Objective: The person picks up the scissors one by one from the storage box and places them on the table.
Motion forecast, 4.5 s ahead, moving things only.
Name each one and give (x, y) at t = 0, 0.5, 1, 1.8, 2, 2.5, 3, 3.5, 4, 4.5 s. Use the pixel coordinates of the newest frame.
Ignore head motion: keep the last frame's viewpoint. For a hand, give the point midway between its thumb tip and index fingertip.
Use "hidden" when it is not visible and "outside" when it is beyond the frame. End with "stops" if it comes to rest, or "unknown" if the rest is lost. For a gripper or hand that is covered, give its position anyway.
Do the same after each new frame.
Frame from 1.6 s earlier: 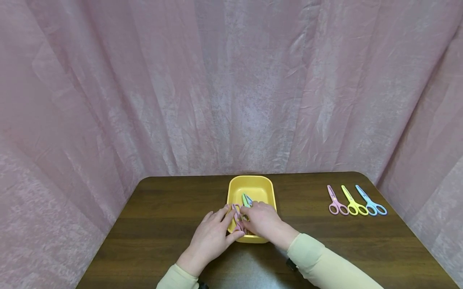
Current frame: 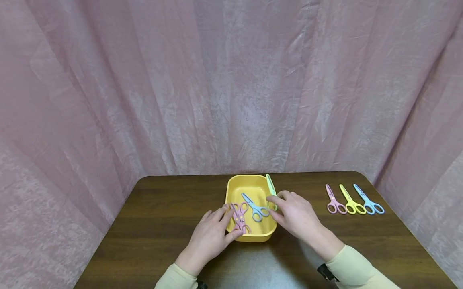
green scissors: (273, 193) (289, 191) (295, 199) (295, 207) (295, 207) (295, 207) (296, 209) (296, 208) (299, 204) (303, 201)
right hand: (266, 204) (280, 201) (287, 209) (289, 216) (290, 217) (289, 218) (288, 224) (288, 223) (290, 218) (293, 214)

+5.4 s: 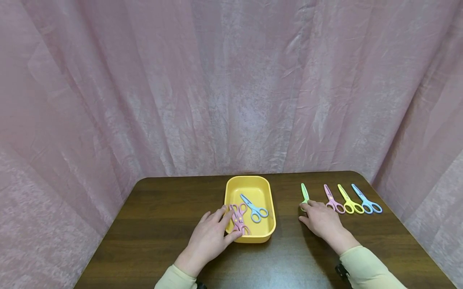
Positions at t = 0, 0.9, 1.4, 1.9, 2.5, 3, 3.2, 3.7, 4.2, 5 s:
right hand: (297, 211) (300, 212) (302, 212) (304, 213) (305, 213) (296, 206) (288, 204) (272, 205) (258, 210) (251, 213)

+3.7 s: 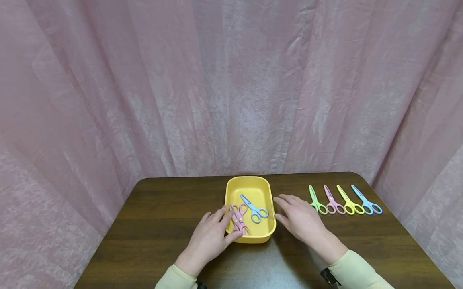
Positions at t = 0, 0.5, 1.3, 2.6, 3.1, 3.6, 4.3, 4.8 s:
right hand: (272, 206) (259, 210) (251, 213) (249, 216) (251, 219) (251, 220) (251, 220) (249, 215)

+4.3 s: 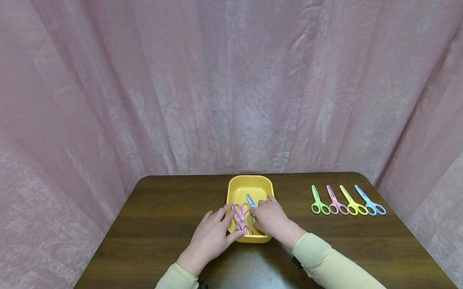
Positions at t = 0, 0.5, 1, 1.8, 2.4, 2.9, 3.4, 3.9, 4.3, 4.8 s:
light blue scissors: (253, 206) (252, 203) (255, 203) (266, 203) (276, 204) (281, 205) (288, 207) (293, 211) (296, 217) (297, 223)
right hand: (253, 219) (251, 215) (252, 214) (264, 215) (273, 215) (279, 216) (284, 218) (289, 222) (293, 227) (294, 234)

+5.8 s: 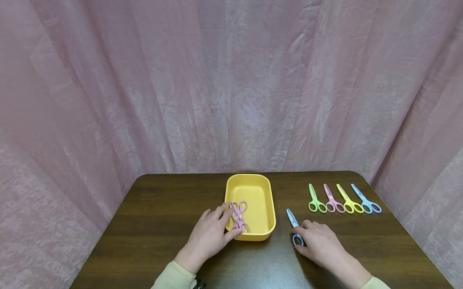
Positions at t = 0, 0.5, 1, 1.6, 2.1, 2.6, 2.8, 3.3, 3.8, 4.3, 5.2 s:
light blue scissors: (296, 226) (297, 227) (298, 229) (297, 228) (297, 225) (296, 220) (296, 217) (294, 213) (294, 208) (295, 202) (297, 200)
right hand: (292, 239) (291, 241) (293, 250) (292, 249) (291, 246) (290, 238) (290, 235) (288, 229) (286, 223) (287, 217) (288, 214)

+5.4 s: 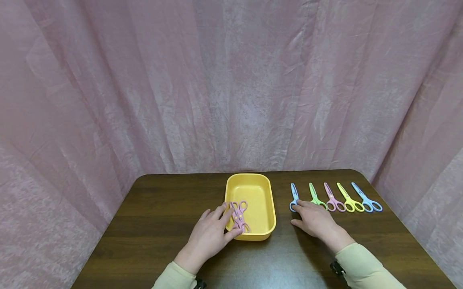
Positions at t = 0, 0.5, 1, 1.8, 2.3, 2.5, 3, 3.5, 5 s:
right hand: (289, 213) (289, 213) (282, 207) (258, 213) (251, 215) (249, 216) (243, 216) (239, 216) (236, 224)

